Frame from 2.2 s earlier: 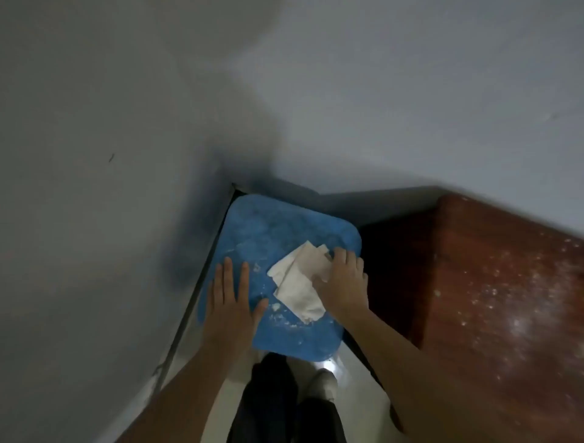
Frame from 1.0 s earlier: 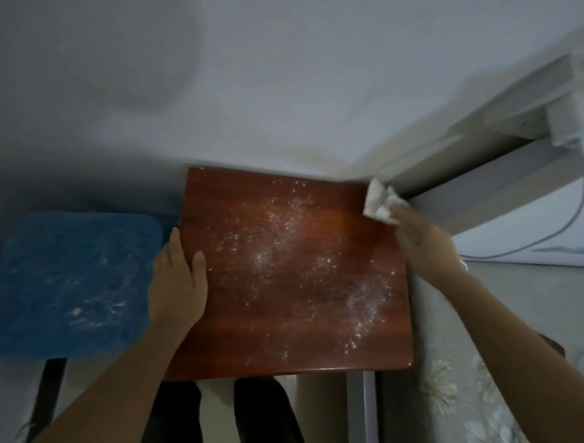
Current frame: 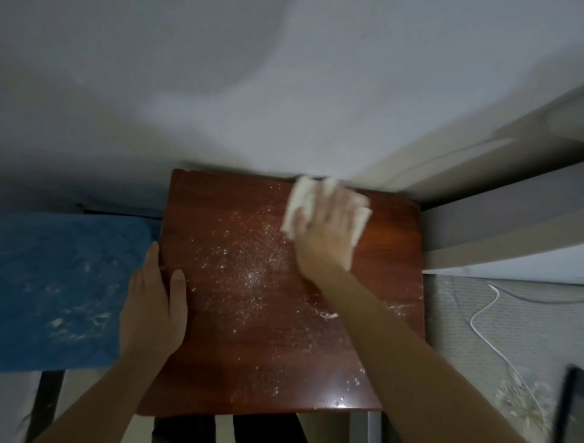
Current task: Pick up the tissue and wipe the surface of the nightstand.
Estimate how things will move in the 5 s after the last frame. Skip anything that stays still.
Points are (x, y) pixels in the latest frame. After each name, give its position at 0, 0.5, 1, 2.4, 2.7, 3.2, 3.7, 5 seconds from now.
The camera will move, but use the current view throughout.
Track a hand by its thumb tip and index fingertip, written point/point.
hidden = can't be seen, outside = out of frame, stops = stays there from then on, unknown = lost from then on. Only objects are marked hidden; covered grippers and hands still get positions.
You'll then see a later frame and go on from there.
white folded tissue: (324, 210) (397, 220) (248, 211) (368, 397) (341, 415) (330, 355) (411, 380) (241, 309)
left hand: (180, 269)/(154, 242) (182, 270)/(157, 242) (181, 272)/(158, 242) (145, 297)/(154, 282) (140, 323)/(155, 322) (150, 321)/(155, 322) (153, 321)/(156, 321) (144, 320)/(160, 313)
right hand: (305, 211)/(321, 186) (400, 220)/(420, 202) (224, 213)/(239, 179) (355, 402)/(367, 364) (333, 434)/(337, 389) (315, 357)/(331, 321) (417, 394)/(433, 374) (226, 316)/(228, 279)

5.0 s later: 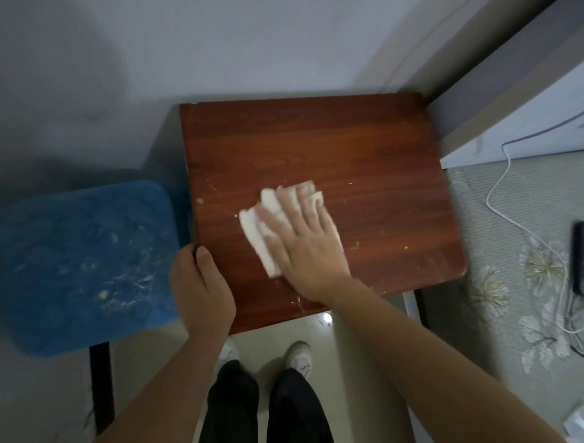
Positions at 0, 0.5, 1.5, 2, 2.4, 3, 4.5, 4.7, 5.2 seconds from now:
white folded tissue: (283, 227) (287, 167) (416, 185) (262, 300) (447, 308) (443, 230) (337, 243) (327, 244) (398, 161)
left hand: (199, 250)/(207, 249) (191, 256)/(208, 248) (188, 257)/(178, 236) (190, 248)/(206, 234) (219, 252)/(194, 231) (236, 251)/(192, 227) (235, 249)/(188, 228) stops
right hand: (274, 231)/(265, 198) (269, 166)/(268, 134) (409, 185)/(416, 162) (260, 314)/(246, 281) (491, 294)/(491, 275) (426, 180)/(416, 157) (356, 213)/(350, 180) (314, 260)/(315, 220) (366, 164)/(395, 146)

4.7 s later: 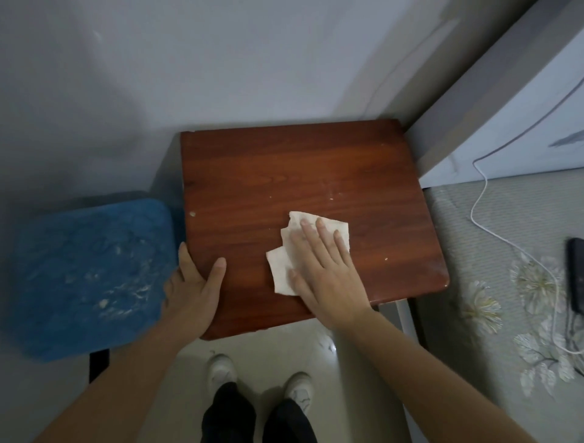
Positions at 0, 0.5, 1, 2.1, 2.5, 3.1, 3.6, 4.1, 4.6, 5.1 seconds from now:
white folded tissue: (305, 252) (375, 178) (378, 151) (185, 246) (344, 278) (248, 222) (319, 257) (429, 244) (260, 307) outside
left hand: (220, 259)/(181, 239) (218, 257)/(180, 237) (214, 254)/(180, 236) (130, 276)/(183, 266) (194, 266)/(192, 262) (206, 269)/(181, 265) (219, 269)/(180, 267) (229, 270)/(177, 267) (219, 261)/(189, 270) (300, 402)/(289, 387)
right hand: (293, 267)/(295, 230) (345, 181)/(373, 165) (355, 156)/(374, 136) (181, 271)/(173, 243) (334, 301)/(329, 269) (242, 234)/(233, 203) (302, 277)/(307, 244) (432, 250)/(445, 233) (236, 333)/(243, 299) outside

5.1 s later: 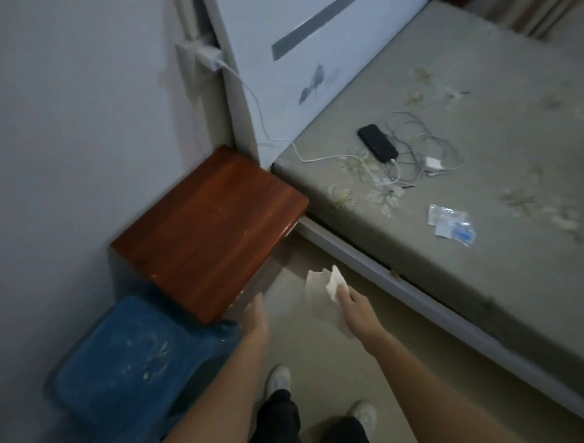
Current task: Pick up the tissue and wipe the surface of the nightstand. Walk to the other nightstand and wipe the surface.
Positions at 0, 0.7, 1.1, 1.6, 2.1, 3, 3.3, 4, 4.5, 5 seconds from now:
white folded tissue: (327, 292) outside outside hidden hidden outside outside outside outside outside
left hand: (261, 293)/(262, 300) outside outside unknown
right hand: (339, 284)/(328, 292) outside unknown

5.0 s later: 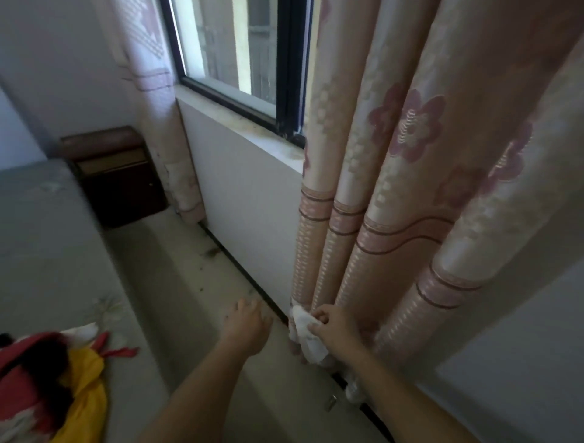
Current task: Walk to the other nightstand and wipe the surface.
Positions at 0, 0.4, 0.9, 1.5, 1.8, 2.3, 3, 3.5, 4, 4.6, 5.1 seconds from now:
white folded tissue: (309, 335) (230, 248) (158, 175) (116, 121) (99, 116) (98, 119) (121, 127) (110, 129) (110, 132) (91, 134) (83, 136)
left hand: (270, 311)/(259, 301) (197, 246)/(189, 246) (129, 180)/(121, 179) (91, 122)/(84, 124) (77, 114)/(70, 116) (70, 131)/(67, 135) (71, 146)/(62, 149) (70, 143)/(61, 147) stops
right hand: (309, 324)/(308, 319) (231, 243)/(230, 242) (160, 170)/(158, 170) (116, 117)/(114, 117) (99, 111)/(99, 112) (102, 116)/(102, 117) (123, 125)/(123, 126) (105, 130)/(108, 129) (102, 129)/(109, 134) (85, 134)/(88, 132) (80, 137)/(77, 136)

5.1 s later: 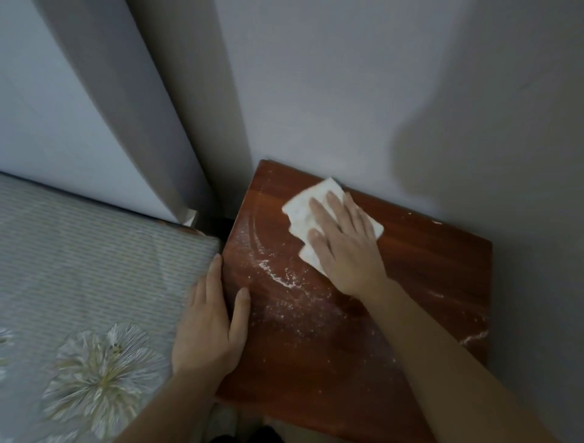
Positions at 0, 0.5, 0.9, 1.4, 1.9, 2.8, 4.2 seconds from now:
white folded tissue: (327, 224) (379, 237) (459, 302) outside (440, 329) (435, 376) (302, 264)
left hand: (245, 290)/(219, 255) (238, 289)/(213, 255) (241, 291)/(222, 257) (239, 294)/(222, 260) (243, 279)/(224, 247) (246, 291)/(221, 256) (224, 287)/(211, 252)
right hand: (315, 230)/(314, 199) (364, 239)/(366, 218) (454, 306)/(463, 283) outside/(390, 431) (433, 327)/(455, 307) (425, 374)/(444, 352) (296, 268)/(309, 237)

